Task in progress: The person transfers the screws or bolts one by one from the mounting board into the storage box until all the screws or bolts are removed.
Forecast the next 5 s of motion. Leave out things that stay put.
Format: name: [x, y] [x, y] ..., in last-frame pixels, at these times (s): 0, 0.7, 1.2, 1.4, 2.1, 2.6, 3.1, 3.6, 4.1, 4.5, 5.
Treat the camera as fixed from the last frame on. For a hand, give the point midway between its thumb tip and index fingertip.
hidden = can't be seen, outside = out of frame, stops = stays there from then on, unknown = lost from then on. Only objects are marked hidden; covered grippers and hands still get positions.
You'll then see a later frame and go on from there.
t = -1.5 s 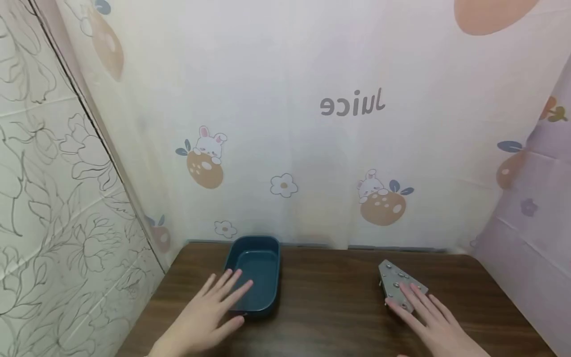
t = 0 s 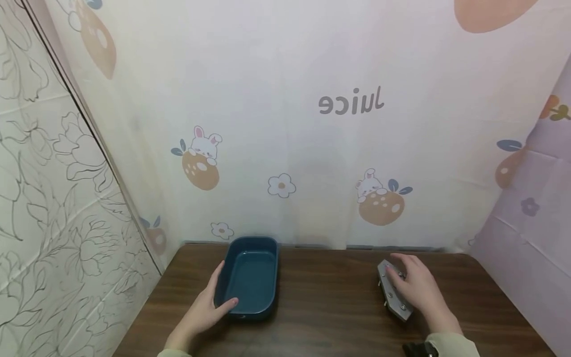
long silver bolt: [388, 265] [388, 265] [388, 265] [388, 263] [388, 263] [387, 263] [386, 262] [380, 256] [356, 252] [332, 255] [300, 259]
right hand: [400, 263] [397, 268] [397, 268] [397, 268] [397, 267] [397, 267] [399, 263] [394, 254] [371, 248] [344, 252] [310, 258]

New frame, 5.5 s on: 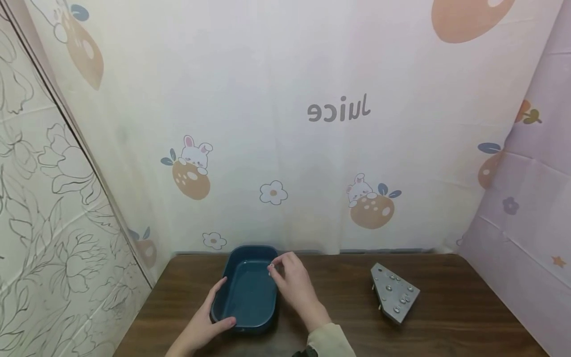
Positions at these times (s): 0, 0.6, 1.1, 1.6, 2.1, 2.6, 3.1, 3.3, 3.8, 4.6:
long silver bolt: [269, 271] [257, 275] [254, 278] [251, 284] [249, 289] [250, 295] [261, 308] stops
right hand: [278, 269] [266, 276] [264, 277] [261, 283] [259, 287] [259, 291] [270, 293] [285, 289] [342, 269] [386, 266]

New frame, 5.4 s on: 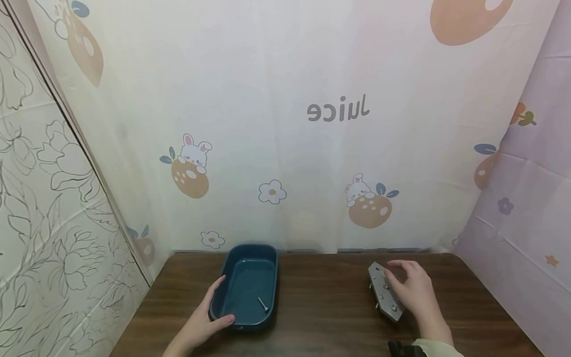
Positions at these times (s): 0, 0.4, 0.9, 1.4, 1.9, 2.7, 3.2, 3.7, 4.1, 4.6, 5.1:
short silver bolt: hidden hidden [389, 274] [389, 274] [388, 274] [389, 271] [385, 266] [372, 267] [362, 266] [348, 266] [328, 268]
right hand: [398, 269] [398, 272] [398, 275] [398, 277] [399, 277] [401, 273] [398, 267] [384, 267] [374, 267] [359, 267] [339, 269]

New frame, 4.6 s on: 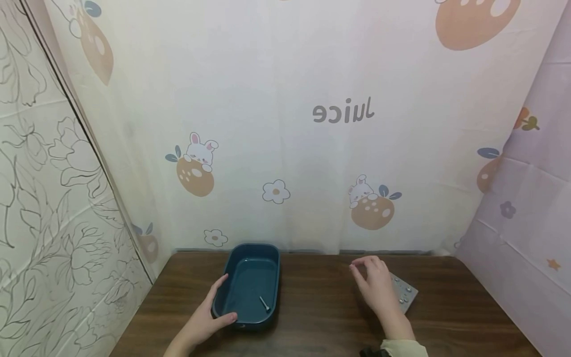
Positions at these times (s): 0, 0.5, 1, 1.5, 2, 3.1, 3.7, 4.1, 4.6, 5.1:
short silver bolt: [351, 267] [331, 268] [318, 266] [303, 269] [296, 269] [261, 283] [257, 289] [255, 287] [255, 289] [248, 299]
right hand: [362, 268] [342, 269] [329, 268] [313, 271] [305, 272] [268, 286] [265, 290] stops

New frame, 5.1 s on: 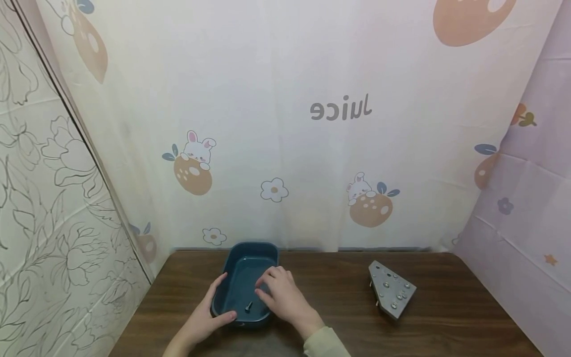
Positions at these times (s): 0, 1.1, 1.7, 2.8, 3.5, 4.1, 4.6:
right hand: [264, 293] [305, 289] [351, 270] [394, 278] [396, 284] stops

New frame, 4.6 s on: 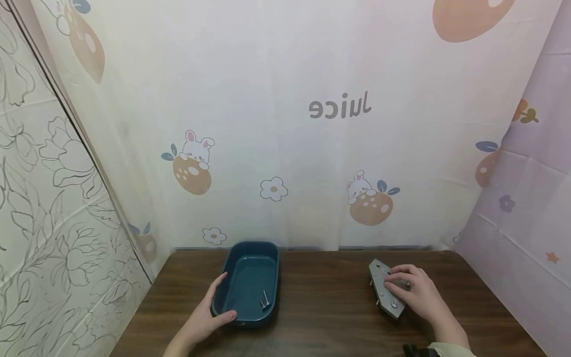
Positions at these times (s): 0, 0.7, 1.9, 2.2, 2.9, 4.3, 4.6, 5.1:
small silver bolt: [386, 282] [386, 280] [388, 275] [386, 275] [365, 276] [297, 278] [286, 280] [274, 283]
right hand: [396, 285] [396, 285] [398, 280] [397, 278] [375, 277] [306, 280] [295, 282] [283, 285]

